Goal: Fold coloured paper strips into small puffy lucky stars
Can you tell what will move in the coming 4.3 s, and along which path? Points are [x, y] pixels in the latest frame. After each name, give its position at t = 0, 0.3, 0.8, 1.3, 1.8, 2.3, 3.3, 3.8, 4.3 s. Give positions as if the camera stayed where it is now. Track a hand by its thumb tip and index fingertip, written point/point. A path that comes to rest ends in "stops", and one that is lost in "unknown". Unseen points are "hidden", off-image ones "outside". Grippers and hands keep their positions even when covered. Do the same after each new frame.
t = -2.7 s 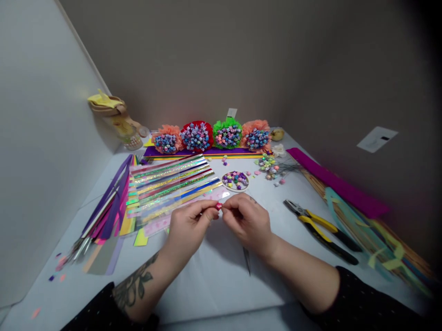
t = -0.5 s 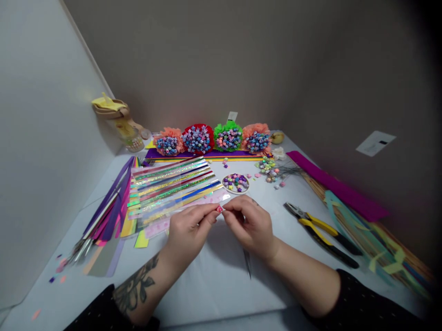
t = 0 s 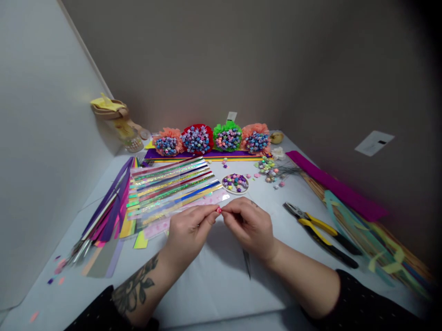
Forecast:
small pink paper star: [219, 211] [219, 212] [218, 213] [219, 214] [278, 166] hidden hidden hidden hidden
clear plastic sleeve: hidden hidden hidden hidden hidden hidden hidden [163, 193] [39, 140]
left hand: [216, 214]/[222, 209] [215, 215]/[222, 211] [214, 214]/[220, 212] [214, 216]/[219, 213] [215, 218]/[219, 219] [213, 219]/[216, 214] [180, 207]/[177, 199] [124, 210]/[129, 207] [25, 219]/[30, 191]
right hand: [227, 212]/[222, 215] [226, 213]/[220, 217] [228, 213]/[223, 214] [227, 215]/[223, 219] [282, 166]/[280, 170] [239, 204]/[235, 208] [251, 180]/[251, 191] [233, 205]/[229, 210] [232, 206]/[230, 212]

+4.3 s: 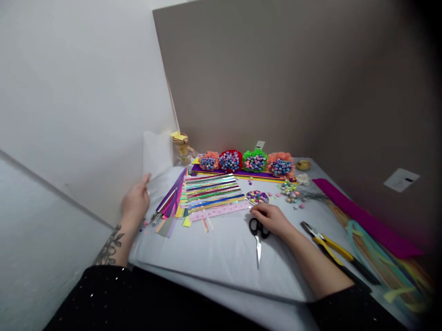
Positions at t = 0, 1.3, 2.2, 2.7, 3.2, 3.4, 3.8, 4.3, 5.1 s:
pack of metallic glitter strips: [215, 195] [211, 190] [180, 163] [169, 168] [156, 165] [136, 167] [135, 169] [136, 167] [181, 190]
loose pink iridescent strips: [207, 225] [207, 225] [193, 210] [191, 215] [190, 212] [196, 209] [203, 199] [209, 192] [219, 185]
left hand: [146, 191]/[149, 178] [226, 207]/[227, 200] [172, 175]/[173, 176] [166, 175]/[166, 178] [158, 174]/[160, 177] [149, 178]/[153, 178] [152, 179]/[156, 181] [155, 179]/[158, 178] [193, 193]/[196, 193]
right hand: [253, 211]/[251, 216] [256, 209]/[254, 213] [223, 234]/[218, 212] [216, 214]/[215, 203] [186, 219]/[199, 208] [196, 215]/[200, 216] [217, 208]/[215, 207] [223, 195]/[222, 197] [235, 187]/[233, 187]

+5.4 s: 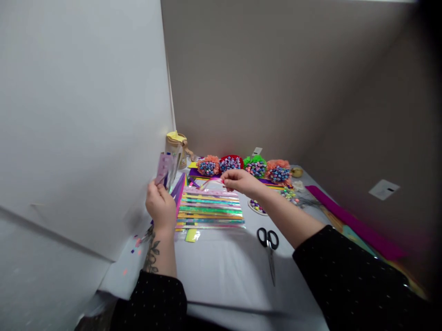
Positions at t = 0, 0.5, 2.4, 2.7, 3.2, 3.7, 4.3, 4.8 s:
pack of metallic glitter strips: [168, 172] [171, 171] [228, 212] [238, 214] [249, 202] [246, 198] [228, 250] [231, 257]
loose pink iridescent strips: [214, 180] [205, 195] hidden hidden hidden hidden hidden hidden
gold glitter strip: hidden hidden hidden hidden [235, 201] [226, 192] [218, 249] [221, 259]
left hand: [161, 186]/[160, 179] [173, 183]/[161, 177] [215, 211]/[225, 207] [233, 223]/[246, 222] [238, 205]/[233, 198] [234, 203]/[229, 197] [225, 205]/[220, 209] [231, 211]/[230, 208]
right hand: [225, 185]/[221, 185] [219, 202]/[217, 201] unknown

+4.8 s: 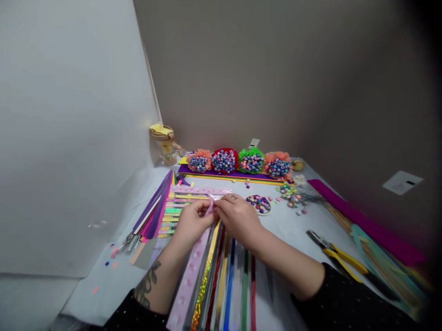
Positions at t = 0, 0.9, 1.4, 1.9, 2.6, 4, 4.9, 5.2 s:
pack of metallic glitter strips: [218, 271] [214, 265] [219, 252] [218, 252] [215, 247] [211, 202] [208, 201] [211, 193]
gold glitter strip: [206, 274] [197, 273] [208, 242] [217, 219] [218, 212] [208, 191] [208, 192] [210, 186]
left hand: [219, 214]/[219, 210] [221, 213]/[221, 210] [215, 205]/[212, 213] unknown
right hand: [217, 207]/[215, 209] [231, 195]/[230, 198] [238, 184]/[239, 192] [237, 181]/[241, 188] [237, 191]/[243, 183] [249, 176]/[254, 177] [251, 180]/[254, 182] [254, 176]/[260, 180]

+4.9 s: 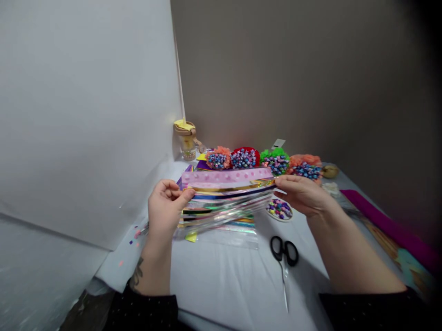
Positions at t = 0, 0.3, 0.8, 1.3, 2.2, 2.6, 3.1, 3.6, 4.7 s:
pack of metallic glitter strips: [227, 198] [230, 190] [231, 192] [227, 206] [234, 252] [235, 244] [242, 244] [241, 244] [234, 245]
gold glitter strip: [228, 188] [230, 183] [233, 184] [226, 201] [235, 228] [227, 221] hidden hidden [230, 221]
left hand: [191, 189]/[177, 187] [188, 187]/[182, 182] [184, 184]/[176, 182] [176, 179]/[167, 180] [245, 225]/[251, 211] [260, 244]/[259, 230] [271, 257]/[281, 254] [262, 249]/[274, 259] [262, 247]/[270, 253]
right hand: [275, 181]/[277, 183] [279, 178]/[285, 182] [285, 180]/[290, 184] [276, 203]/[279, 208] [272, 244]/[274, 247] [277, 248]/[272, 251] [275, 252]/[278, 256] [275, 250]/[276, 251] [273, 248]/[272, 250]

